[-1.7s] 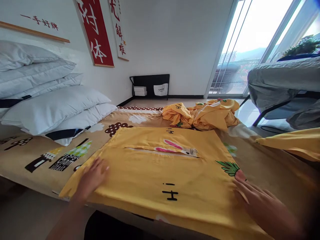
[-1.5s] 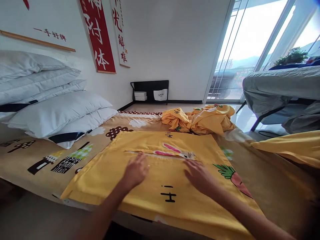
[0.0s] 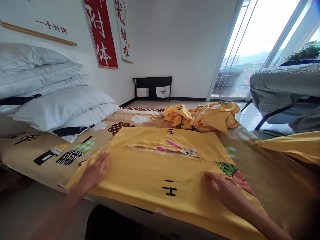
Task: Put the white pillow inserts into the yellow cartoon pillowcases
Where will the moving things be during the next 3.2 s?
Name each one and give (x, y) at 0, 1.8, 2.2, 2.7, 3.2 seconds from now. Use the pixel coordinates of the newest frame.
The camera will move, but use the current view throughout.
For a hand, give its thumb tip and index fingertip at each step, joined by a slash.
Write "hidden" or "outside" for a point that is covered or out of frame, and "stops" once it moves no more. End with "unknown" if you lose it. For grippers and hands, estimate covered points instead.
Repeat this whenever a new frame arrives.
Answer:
left hand: (106, 165)/(110, 157) (131, 129)/(130, 126) (144, 137)/(145, 133) (130, 133)/(130, 129) (152, 140)/(154, 134)

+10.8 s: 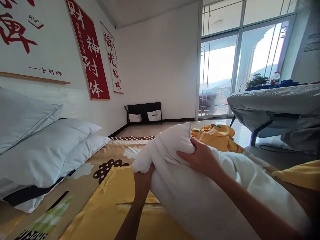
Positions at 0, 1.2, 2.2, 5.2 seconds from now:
yellow cartoon rabbit pillowcase: (118, 203) (118, 203) (162, 213) (117, 217)
white pillow insert: (210, 187) (222, 195) (260, 167) (226, 198)
left hand: (154, 162)/(145, 156) (149, 164)/(148, 169) (149, 213)/(150, 219) (151, 238)/(150, 230)
right hand: (178, 153)/(183, 142) (156, 189)/(156, 161) (233, 156)/(209, 129) (152, 183)/(151, 180)

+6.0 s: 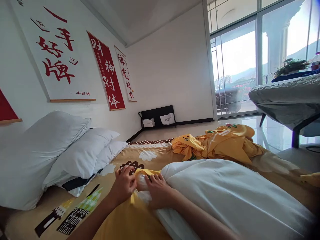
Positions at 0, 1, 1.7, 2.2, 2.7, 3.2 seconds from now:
yellow cartoon rabbit pillowcase: (131, 215) (136, 218) (137, 239) outside outside outside
white pillow insert: (227, 197) (228, 201) (230, 205) (235, 216) (236, 204) hidden
left hand: (135, 181)/(136, 185) (142, 186)/(144, 178) (152, 179)/(152, 185) (138, 211)/(146, 192) (147, 195)/(150, 194) (152, 215)/(152, 220)
right hand: (149, 207)/(145, 177) (150, 206)/(151, 178) (156, 211)/(152, 211) (176, 235)/(159, 220) (153, 194)/(151, 195) unknown

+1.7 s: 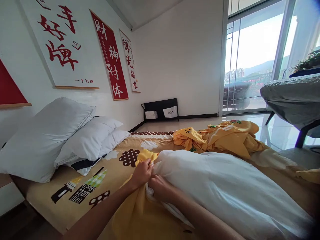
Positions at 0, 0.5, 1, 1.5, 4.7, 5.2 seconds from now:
yellow cartoon rabbit pillowcase: (138, 210) (140, 224) (150, 220) (144, 218) (125, 192) (123, 191)
white pillow insert: (222, 190) (225, 199) (228, 189) hidden hidden (175, 174)
left hand: (152, 164)/(152, 170) (138, 189)/(147, 175) (148, 177)/(150, 176) (151, 193)/(151, 197) (118, 176)/(120, 180) (112, 171)/(111, 172)
right hand: (155, 191)/(151, 191) (171, 210)/(157, 198) (153, 177)/(150, 178) unknown

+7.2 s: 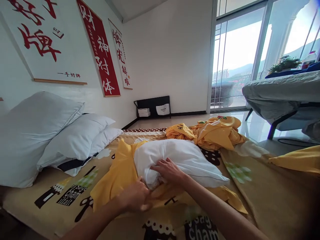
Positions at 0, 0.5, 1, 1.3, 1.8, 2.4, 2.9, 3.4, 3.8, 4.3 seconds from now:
yellow cartoon rabbit pillowcase: (119, 175) (134, 192) (128, 194) (122, 187) (121, 179) (125, 168) (124, 166) (129, 159) (136, 167) (133, 155)
white pillow insert: (178, 162) (184, 165) (182, 172) (181, 178) (186, 185) (198, 181) (197, 188) (193, 190) stops
left hand: (151, 204)/(145, 201) (161, 177)/(154, 177) (156, 172)/(148, 173) (158, 179)/(151, 184) (148, 167)/(150, 163) (171, 151)/(169, 151) (167, 168)/(166, 168) (159, 166)/(156, 166) (125, 141)/(124, 141) (111, 130)/(113, 130)
right hand: (158, 174)/(149, 169) (154, 185)/(155, 184) unknown

